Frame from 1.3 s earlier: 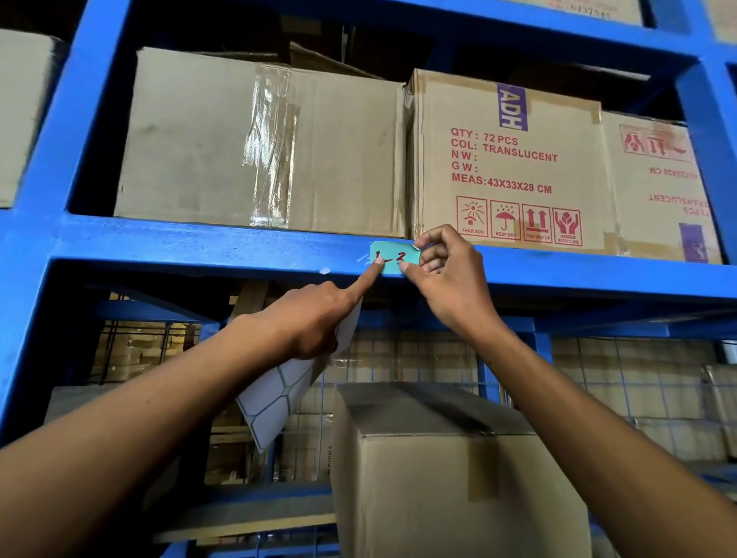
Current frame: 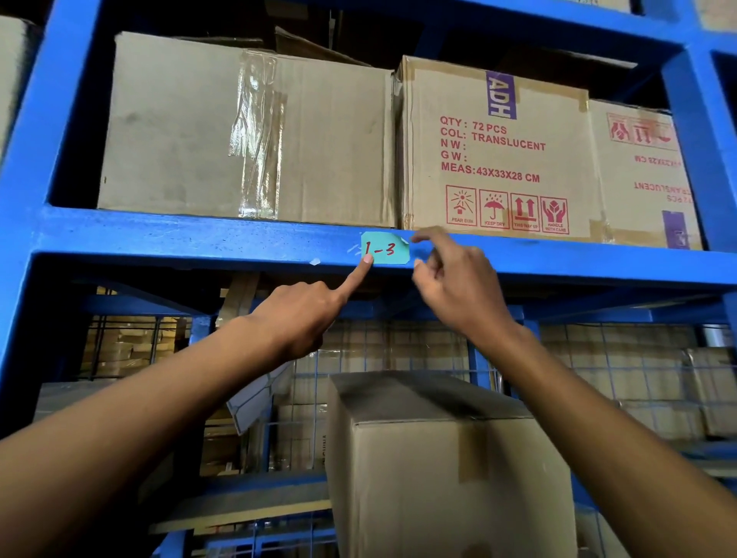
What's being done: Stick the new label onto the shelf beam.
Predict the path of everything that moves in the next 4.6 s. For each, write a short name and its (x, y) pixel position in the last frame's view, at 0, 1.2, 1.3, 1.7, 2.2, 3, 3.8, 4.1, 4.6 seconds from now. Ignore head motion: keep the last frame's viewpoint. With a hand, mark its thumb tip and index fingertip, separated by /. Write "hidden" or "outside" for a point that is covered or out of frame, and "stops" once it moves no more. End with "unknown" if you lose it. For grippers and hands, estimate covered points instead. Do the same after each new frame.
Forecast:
beige label marked 1-5: hidden hidden hidden hidden (286, 415) outside outside outside outside
white label backing sheet: (258, 394) (280, 361) (274, 361) (240, 416) (235, 458) outside outside outside outside
left hand: (319, 315)/(372, 242) (319, 314)/(366, 224) (318, 314)/(367, 228) (301, 321)/(358, 250) (255, 390)/(192, 290) outside/(118, 507) outside outside outside
right hand: (419, 259)/(412, 232) (408, 288)/(406, 220) (420, 288)/(426, 220) (417, 309)/(424, 243) (324, 413)/(318, 392) outside outside outside outside

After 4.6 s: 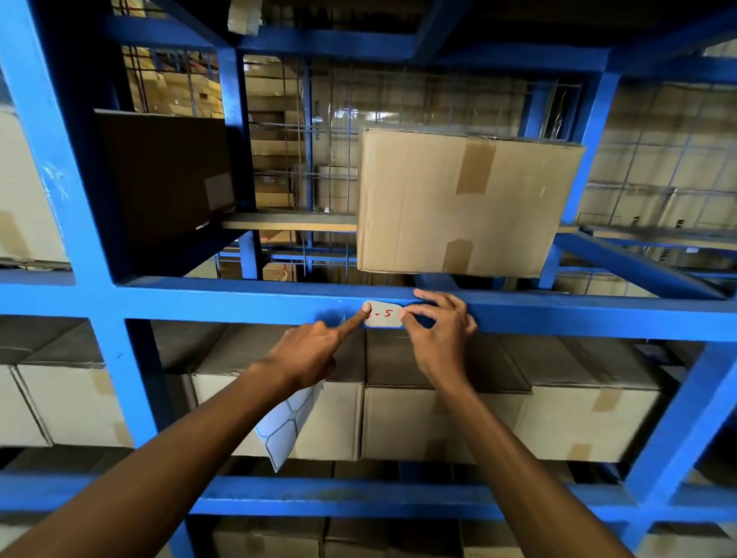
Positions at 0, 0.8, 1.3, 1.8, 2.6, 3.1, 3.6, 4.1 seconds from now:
white label backing sheet: (288, 416) (284, 428) (282, 430) (282, 434) (240, 382) (255, 381) (242, 386) (267, 433)
left hand: (329, 343)/(367, 292) (327, 349)/(364, 296) (326, 350)/(365, 298) (326, 356)/(366, 304) (315, 347)/(368, 308) (320, 350)/(376, 310) (314, 356)/(367, 320) (305, 377)/(320, 318)
right hand: (404, 311)/(403, 307) (405, 311)/(403, 308) (405, 311)/(404, 309) (408, 308)/(405, 308) (411, 305)/(420, 305) (400, 331)/(411, 289) (397, 331)/(414, 293) (374, 283)/(398, 307)

